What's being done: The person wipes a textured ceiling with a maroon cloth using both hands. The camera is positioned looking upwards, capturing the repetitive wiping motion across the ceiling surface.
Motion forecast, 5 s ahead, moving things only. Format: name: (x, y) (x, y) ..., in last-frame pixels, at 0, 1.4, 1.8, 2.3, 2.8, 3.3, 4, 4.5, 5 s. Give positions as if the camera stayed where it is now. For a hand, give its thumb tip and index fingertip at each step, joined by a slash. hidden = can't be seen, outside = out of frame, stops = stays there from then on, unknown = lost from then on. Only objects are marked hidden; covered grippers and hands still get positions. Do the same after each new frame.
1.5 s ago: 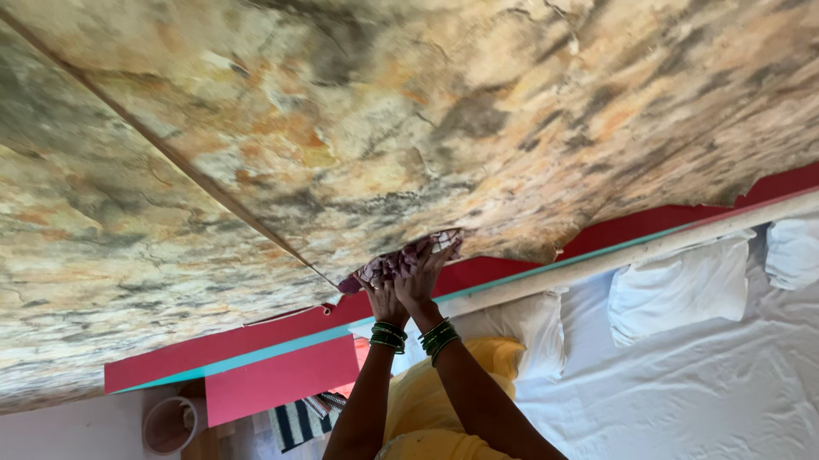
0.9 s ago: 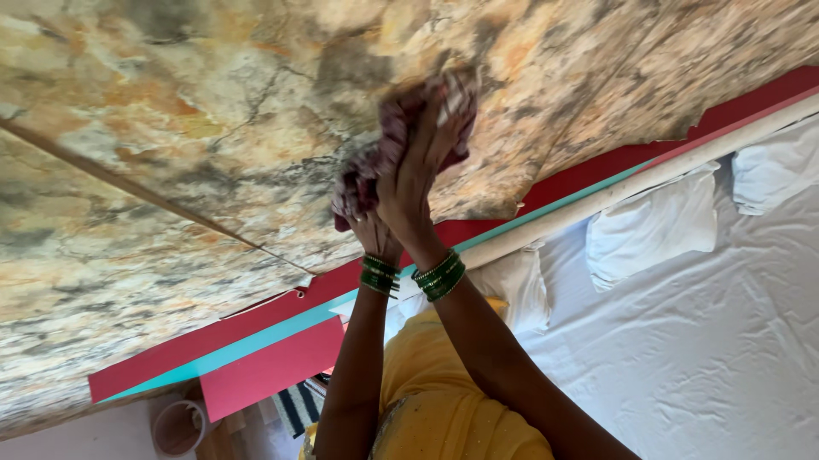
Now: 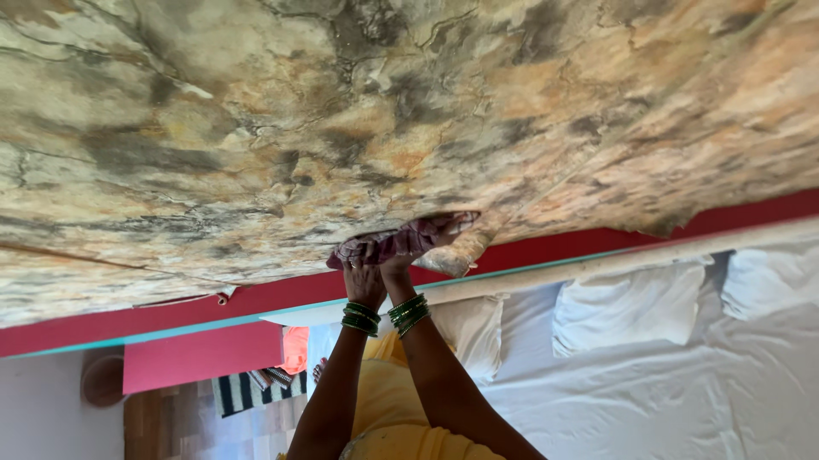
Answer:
maroon checked cloth: (402, 240) (423, 218) (420, 235) (437, 248) (417, 256) (343, 230) (440, 214) (476, 231) (460, 247)
left hand: (380, 270)/(376, 251) (402, 246)/(399, 239) (398, 261)/(396, 252) (422, 272)/(427, 255) (414, 290)/(416, 261) (377, 281)/(366, 244) (431, 257)/(426, 225) (459, 260)/(458, 235) (452, 275)/(454, 250)
right hand: (406, 230)/(431, 220) (398, 214)/(453, 197) (403, 230)/(450, 216) (444, 237)/(467, 228) (428, 254)/(445, 243) (303, 264)/(322, 222) (430, 206)/(521, 200) (469, 219)/(526, 215) (458, 237)/(491, 229)

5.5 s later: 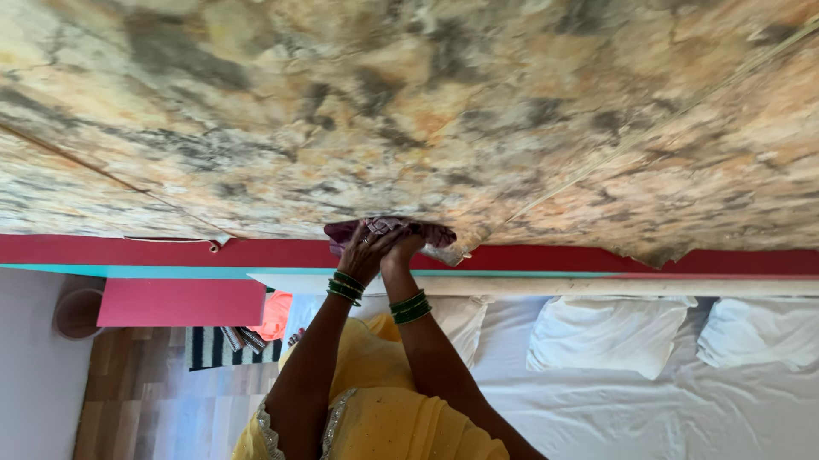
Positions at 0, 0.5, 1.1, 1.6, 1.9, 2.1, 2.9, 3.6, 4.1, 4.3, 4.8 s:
maroon checked cloth: (389, 231) (352, 215) (298, 144) (246, 181) (249, 196) (251, 201) (294, 96) (339, 171) (439, 133) (510, 49) (485, 160)
left hand: (382, 249)/(401, 232) (337, 242)/(343, 218) (328, 192)/(301, 164) (308, 204)/(287, 180) (300, 206)/(283, 184) (298, 206)/(283, 184) (340, 156)/(314, 124) (374, 196)/(341, 176) (431, 180)/(432, 151) (495, 149)/(483, 98) (461, 196)/(460, 177)
right hand: (406, 215)/(412, 212) (362, 211)/(391, 201) (238, 157)/(245, 111) (202, 201)/(176, 171) (220, 207)/(192, 186) (235, 206)/(210, 190) (223, 130)/(235, 55) (300, 189)/(280, 154) (421, 134)/(465, 82) (507, 77)/outside (464, 154)/(512, 120)

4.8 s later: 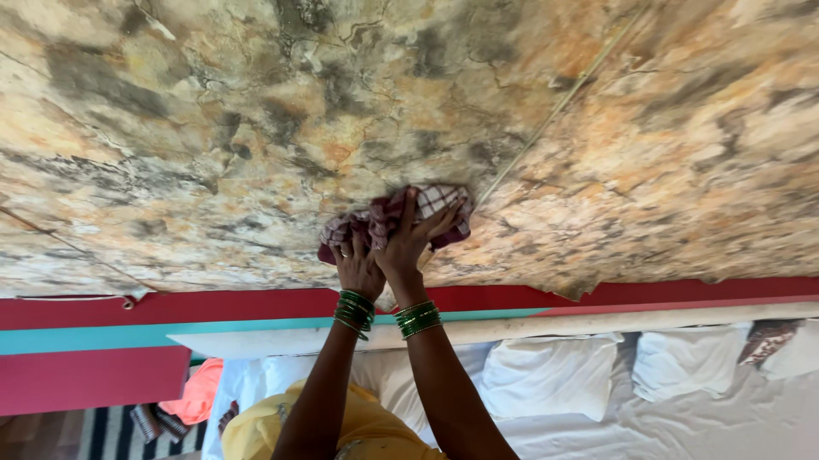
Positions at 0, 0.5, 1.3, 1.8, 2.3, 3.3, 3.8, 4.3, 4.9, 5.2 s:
maroon checked cloth: (397, 221) (359, 254) (345, 266) (323, 277) (215, 245) (19, 224) (109, 259) (132, 260) (92, 185) (126, 196)
left hand: (380, 255)/(378, 236) (344, 282)/(338, 263) (337, 292)/(330, 267) (307, 277)/(310, 276) (183, 235)/(189, 234) (18, 255)/(54, 226) (101, 256)/(120, 240) (141, 267)/(152, 241) (84, 220)/(19, 215) (121, 224)/(104, 201)
right hand: (375, 218)/(413, 189) (337, 255)/(379, 232) (345, 269)/(383, 254) (350, 258)/(339, 258) (251, 231)/(245, 225) outside (64, 271)/(26, 263) (99, 267)/(70, 248) (51, 176)/(86, 139) (112, 187)/(169, 168)

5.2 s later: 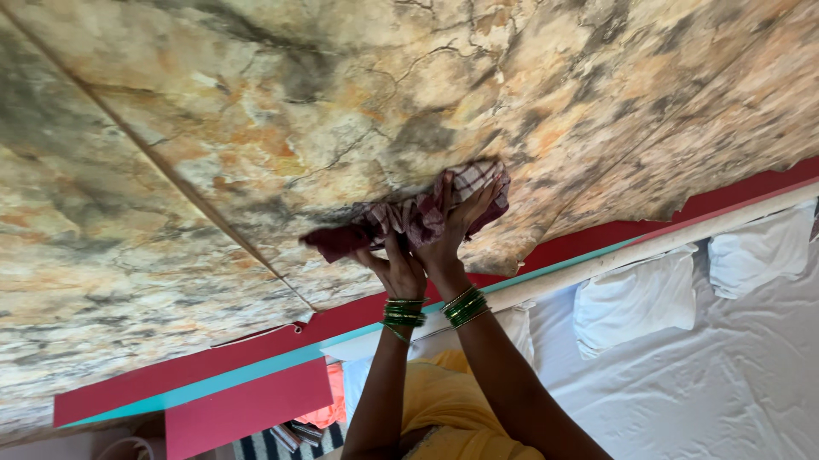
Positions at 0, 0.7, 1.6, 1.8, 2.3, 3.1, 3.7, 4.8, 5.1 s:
maroon checked cloth: (415, 213) (437, 239) (568, 176) (542, 207) (511, 236) (475, 253) (447, 248) (440, 238) (436, 253)
left hand: (401, 242)/(390, 224) (435, 264)/(419, 250) (576, 212)/(555, 192) (548, 231)/(527, 221) (526, 253)/(512, 241) (503, 270)/(495, 254) (494, 273)/(483, 247) (444, 267)/(430, 239) (451, 284)/(433, 250)
right hand: (405, 208)/(467, 174) (440, 242)/(461, 212) (587, 158)/(627, 132) (561, 194)/(587, 170) (526, 234)/(524, 219) (488, 246)/(470, 234) (461, 250)/(441, 239) (443, 247)/(478, 215) (445, 255)/(448, 230)

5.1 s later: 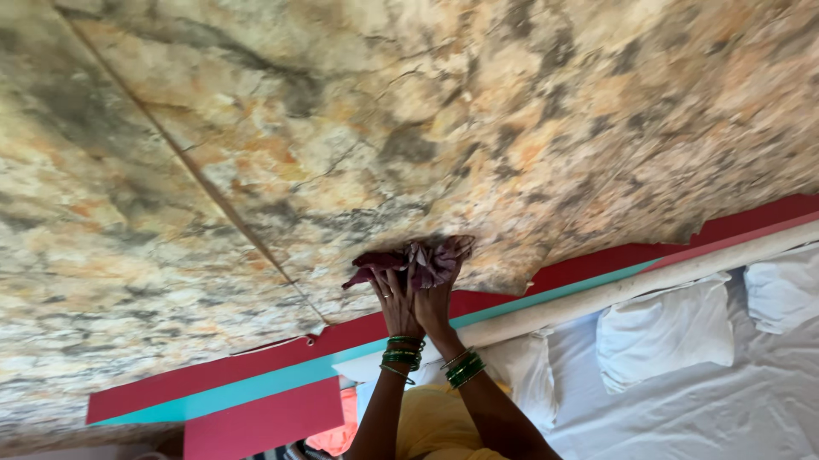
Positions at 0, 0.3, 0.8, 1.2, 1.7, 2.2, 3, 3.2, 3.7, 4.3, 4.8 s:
maroon checked cloth: (412, 262) (432, 234) (512, 168) (548, 202) (518, 251) (496, 264) (455, 251) (441, 234) (410, 218) (392, 274) (404, 235)
left hand: (428, 291)/(410, 259) (439, 265)/(424, 235) (513, 212)/(497, 183) (530, 235)/(525, 208) (505, 274)/(502, 256) (498, 281)/(500, 263) (454, 273)/(448, 252) (438, 258)/(428, 238) (430, 244)/(404, 226) unknown
right hand: (418, 263)/(422, 240) (431, 243)/(452, 209) (514, 176)/(547, 130) (557, 203)/(602, 170) (520, 250)/(560, 231) (502, 262)/(493, 254) (483, 242)/(473, 235) (456, 232)/(472, 213) (395, 239)/(399, 194) (385, 284)/(361, 268) (408, 243)/(398, 210)

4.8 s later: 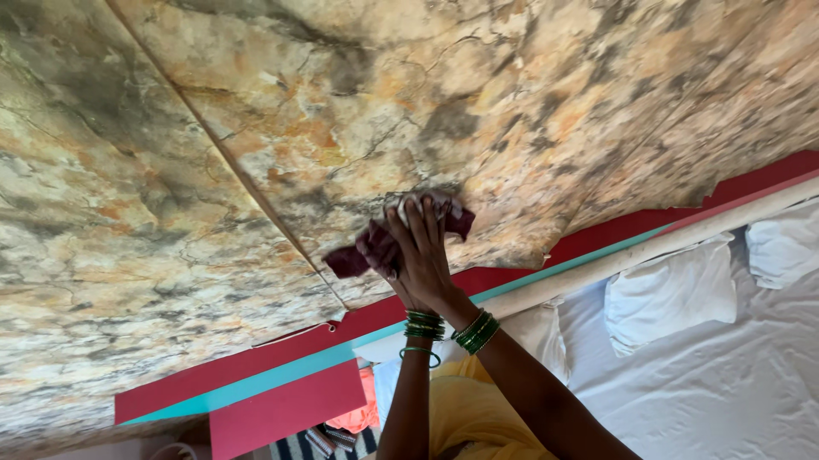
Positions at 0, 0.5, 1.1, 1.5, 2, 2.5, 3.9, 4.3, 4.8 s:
maroon checked cloth: (399, 234) (454, 152) (580, 145) (545, 203) (519, 236) (497, 204) (370, 223) (382, 212) (416, 111)
left hand: (422, 247)/(384, 229) (489, 192)/(449, 159) (552, 194)/(544, 167) (524, 234)/(521, 216) (508, 260)/(505, 245) (489, 227)/(460, 208) (387, 225)/(368, 211) (389, 230)/(370, 217) (407, 161)/(389, 124)
right hand: (404, 242)/(391, 209) (432, 173)/(476, 98) (579, 134)/(638, 94) (537, 199)/(587, 169) (510, 240)/(553, 213) (495, 204)/(530, 170) (364, 230)/(365, 202) (375, 216)/(383, 190) (394, 119)/(426, 60)

